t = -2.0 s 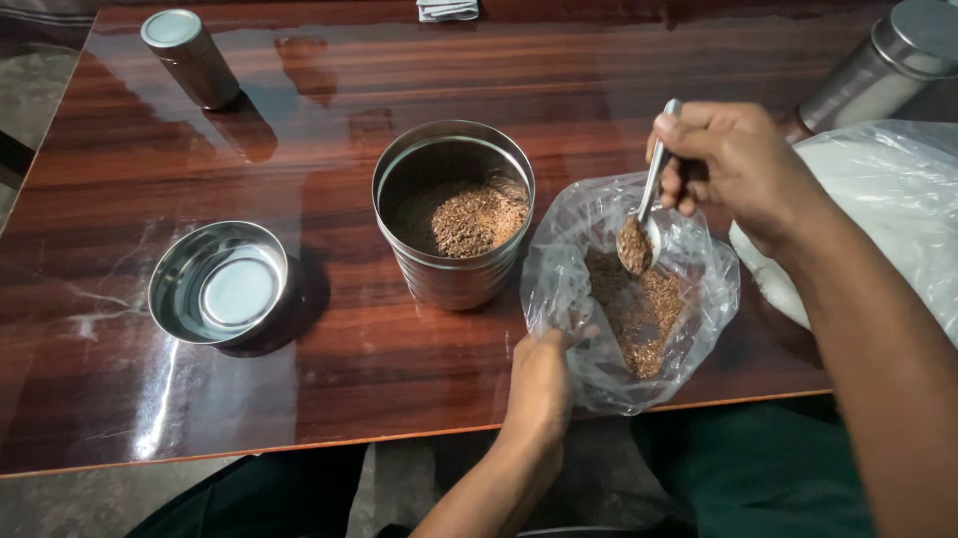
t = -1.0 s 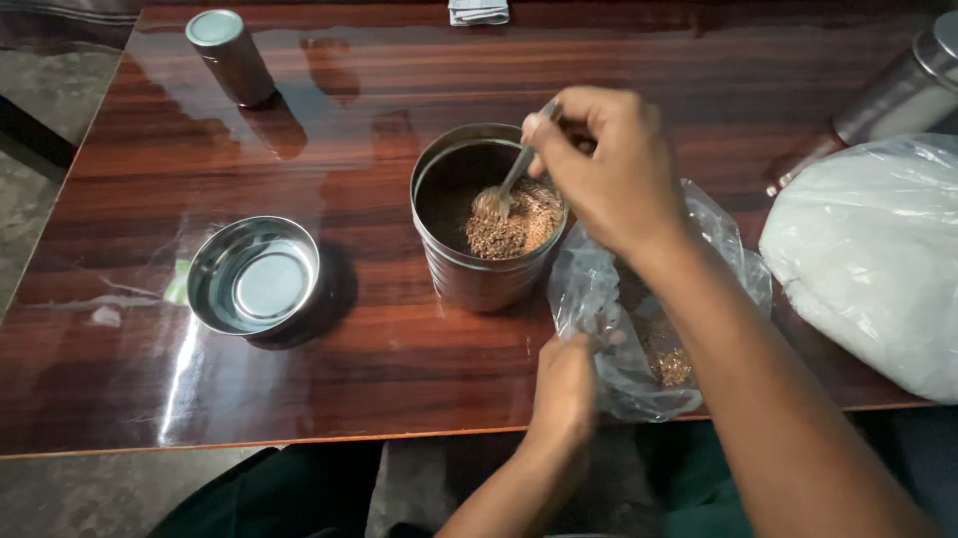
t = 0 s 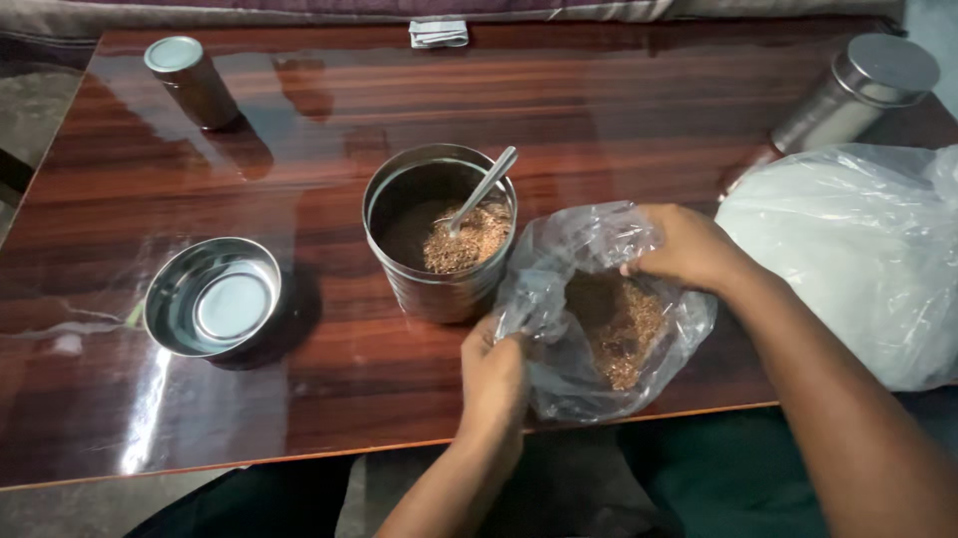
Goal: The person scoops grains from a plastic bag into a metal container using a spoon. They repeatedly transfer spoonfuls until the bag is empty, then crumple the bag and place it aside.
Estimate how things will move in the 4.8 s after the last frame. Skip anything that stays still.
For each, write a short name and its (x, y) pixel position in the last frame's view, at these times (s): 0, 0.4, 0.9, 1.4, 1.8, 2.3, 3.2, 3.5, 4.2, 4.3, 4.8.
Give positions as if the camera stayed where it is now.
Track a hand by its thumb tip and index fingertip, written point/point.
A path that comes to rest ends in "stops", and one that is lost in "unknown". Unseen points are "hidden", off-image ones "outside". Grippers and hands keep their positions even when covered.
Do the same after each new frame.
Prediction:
clear plastic bag of brown grains: (602, 314) (604, 313) (614, 312) (623, 314) (617, 323) (623, 324) (623, 331) (627, 330) (628, 334) (632, 338) (627, 329)
left hand: (521, 339)/(533, 313) (523, 326)/(546, 308) (526, 305)/(530, 289) (556, 305)/(565, 300) (542, 288)/(561, 298) (564, 332)/(519, 279) (579, 332)/(554, 287) (574, 337)/(573, 293) (566, 324)/(557, 305) (576, 318)/(568, 294) (569, 323)/(559, 285)
right hand: (626, 271)/(619, 223) (639, 277)/(615, 245) (643, 241)/(611, 245) (636, 254)/(621, 245) (624, 275)/(611, 263) (621, 264)/(596, 258) (609, 326)/(581, 282) (623, 287)/(589, 273) (620, 320)/(597, 289) (619, 336)/(595, 294) (609, 298)/(601, 286)

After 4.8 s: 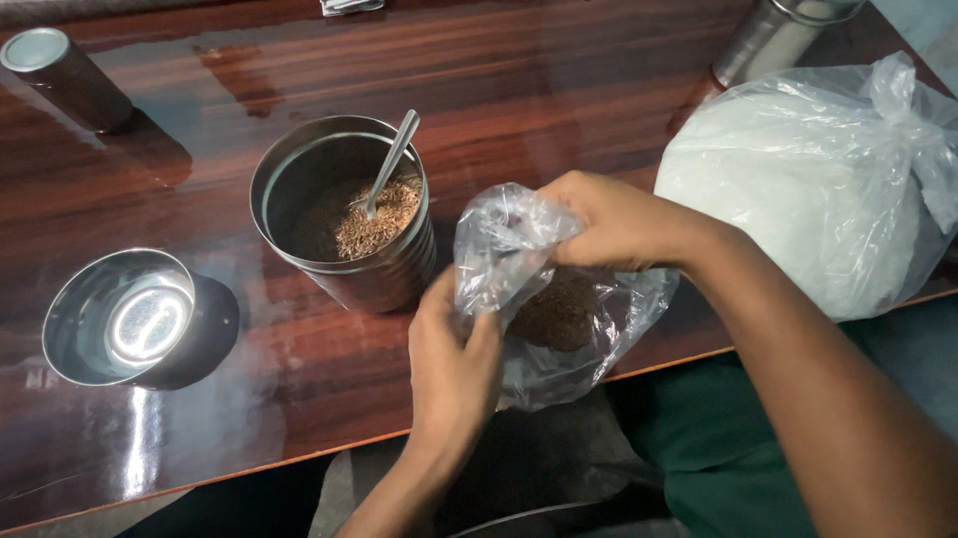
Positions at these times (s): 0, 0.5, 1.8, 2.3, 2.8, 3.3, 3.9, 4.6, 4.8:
clear plastic bag of brown grains: (557, 299) (560, 306) (559, 302) (553, 295) (551, 281) (551, 296) (561, 307) (559, 312) (542, 312)
left hand: (491, 300)/(481, 261) (510, 306)/(511, 297) (506, 297)/(506, 303) (462, 256)/(495, 278) (499, 292)/(482, 266) (471, 279)/(494, 286) (503, 379)/(424, 294) (508, 389)/(480, 300) (512, 381)/(482, 308)
right hand: (537, 268)/(529, 256) (546, 294)/(524, 268) (541, 300)/(514, 255) (579, 288)/(566, 250) (575, 245)/(596, 242) (578, 255)/(587, 248) (589, 300)/(578, 171) (526, 243)/(552, 204) (444, 168)/(455, 114)

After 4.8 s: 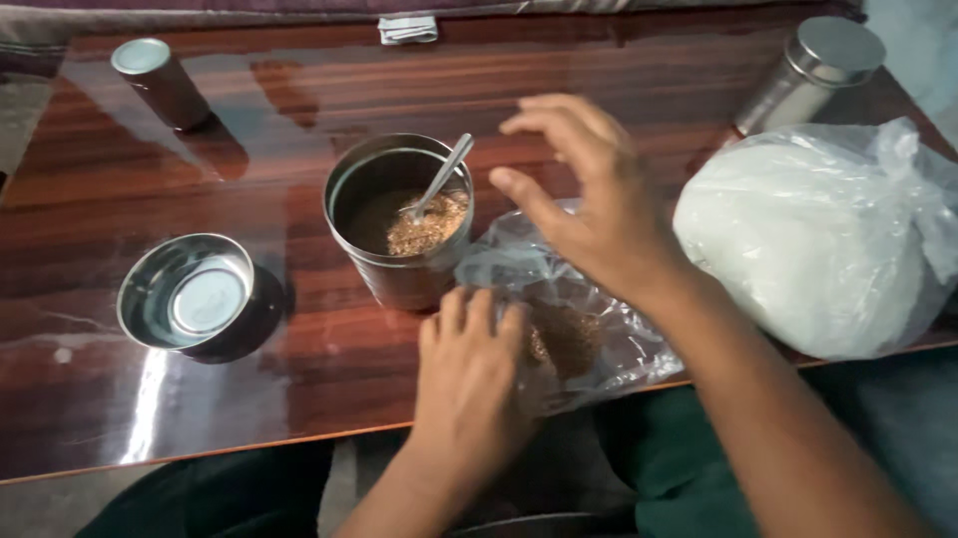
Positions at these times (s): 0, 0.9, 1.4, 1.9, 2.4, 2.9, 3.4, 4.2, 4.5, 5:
metal spoon: (440, 178) (454, 172) (607, 268) (621, 296) (599, 292) (581, 281) (594, 272) (564, 202) (528, 175) (457, 142)
clear plastic bag of brown grains: (569, 314) (555, 326) (570, 310) (580, 306) (584, 301) (577, 297) (575, 296) (575, 305) (571, 311) (555, 313)
left hand: (537, 374)/(516, 306) (519, 377)/(480, 316) (528, 355)/(421, 308) (522, 343)/(503, 323) (517, 328)/(519, 321) (509, 321)/(517, 319) (489, 314)/(499, 313) (495, 318)/(504, 319) (495, 323)/(503, 322) (495, 327)/(502, 323)
right hand: (499, 181)/(511, 137) (480, 156)/(477, 167) (633, 244)/(624, 255) (635, 268)/(636, 280) (602, 268)/(606, 278) (590, 248)/(588, 283) (617, 227)/(596, 258) (594, 149)/(571, 185) (560, 121)/(537, 155) (492, 92)/(464, 127)

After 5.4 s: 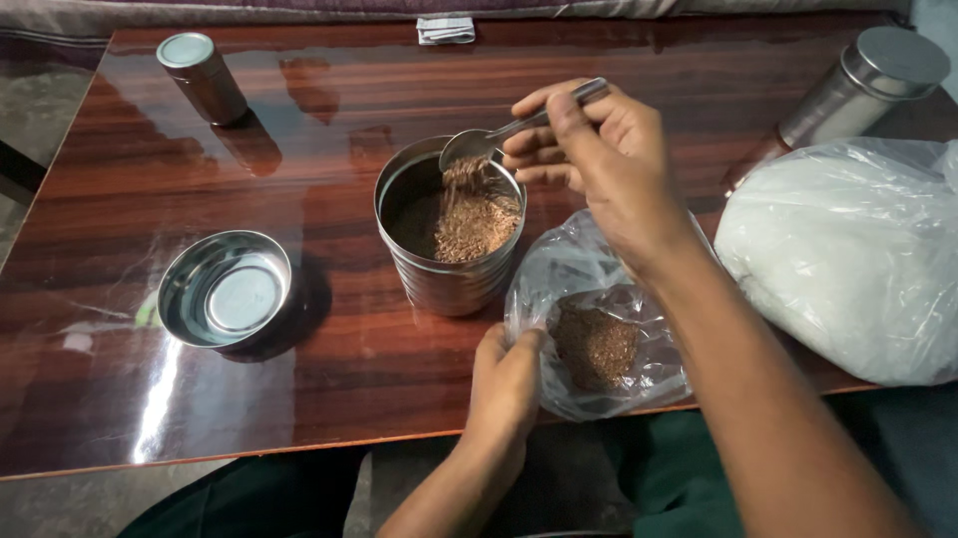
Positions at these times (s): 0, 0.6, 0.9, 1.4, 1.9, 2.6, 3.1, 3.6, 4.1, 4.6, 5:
metal spoon: (518, 126) (622, 228) (648, 310) (616, 299) (604, 292) (626, 278) (637, 245) (612, 202) (550, 163) (494, 141) (499, 132)
clear plastic bag of brown grains: (602, 321) (615, 318) (618, 308) (617, 307) (617, 305) (614, 304) (617, 307) (616, 312) (612, 316) (596, 316) (595, 318)
right hand: (559, 94)/(522, 117) (629, 170)/(618, 216) (635, 274)/(647, 300) (616, 266)/(625, 294) (610, 266)/(614, 295) (640, 237)/(640, 269) (660, 204)/(648, 232) (636, 151)/(615, 182) (572, 109)/(552, 145) (511, 93)/(492, 122) (528, 93)/(507, 118)

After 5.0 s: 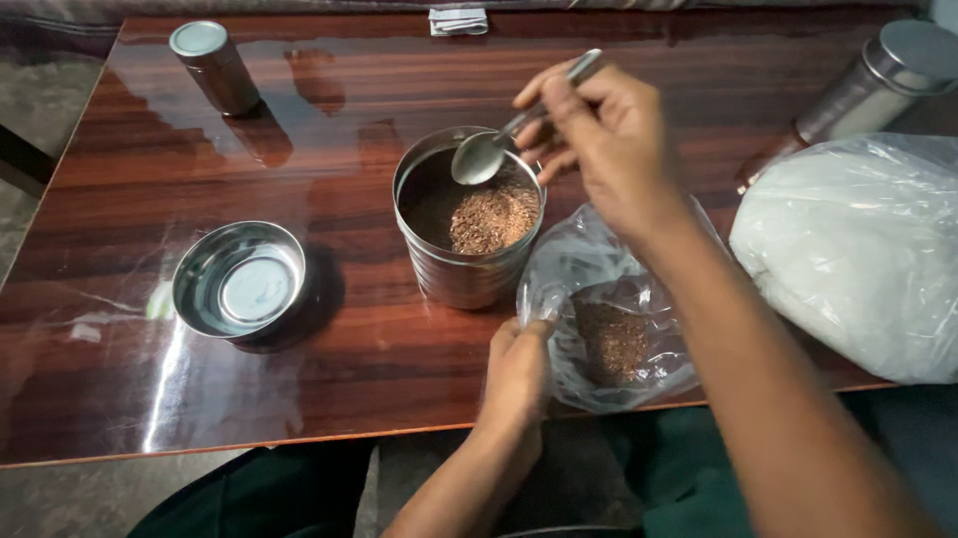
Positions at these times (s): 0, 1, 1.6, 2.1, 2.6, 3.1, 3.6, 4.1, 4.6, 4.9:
metal spoon: (521, 121) (638, 299) (625, 300) (645, 274) (649, 216) (569, 162) (502, 132) (528, 126) (651, 276) (661, 276)
clear plastic bag of brown grains: (611, 311) (634, 299) (640, 300) (633, 299) (633, 303) (623, 313) (614, 313) (610, 313) (631, 301) (631, 297)
left hand: (543, 323)/(547, 324) (550, 321)/(562, 324) (570, 322)/(591, 313) (544, 323)/(560, 327) (544, 326)/(561, 330) (547, 332)/(564, 332) (548, 332)/(565, 332) (548, 329)/(562, 332) (583, 316)/(531, 297) (581, 332)/(567, 306)
right hand: (552, 81)/(529, 107) (632, 266)/(641, 289) (630, 267)/(628, 289) (649, 235)/(645, 264) (658, 170)/(652, 207) (578, 108)/(565, 149) (522, 92)/(501, 118) (553, 81)/(539, 113) (637, 235)/(651, 264) (653, 248)/(671, 271)

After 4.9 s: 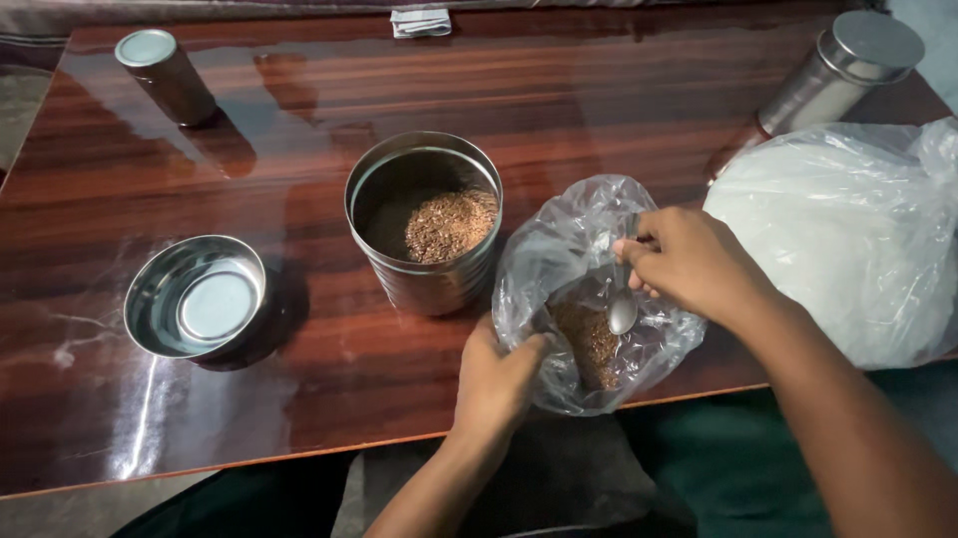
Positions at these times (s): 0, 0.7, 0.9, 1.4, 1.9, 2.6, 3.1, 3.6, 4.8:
metal spoon: (626, 276) (612, 280) (608, 277) (605, 282) (612, 251) (640, 212) (606, 177) (517, 142) (647, 227)
left hand: (547, 336)/(534, 309) (530, 316)/(549, 316) (540, 319)/(559, 313) (525, 319)/(544, 306) (514, 317)/(535, 303) (520, 317)/(533, 304) (524, 315)/(535, 307) (518, 319)/(527, 310) (537, 297)/(522, 271)
right hand: (616, 249)/(635, 271) (610, 251)/(614, 270) (618, 253)/(613, 271) (602, 251)/(611, 277) (615, 213)/(619, 247) (643, 167)/(641, 203) (612, 128)/(606, 168) (518, 84)/(515, 128) (662, 216)/(646, 215)

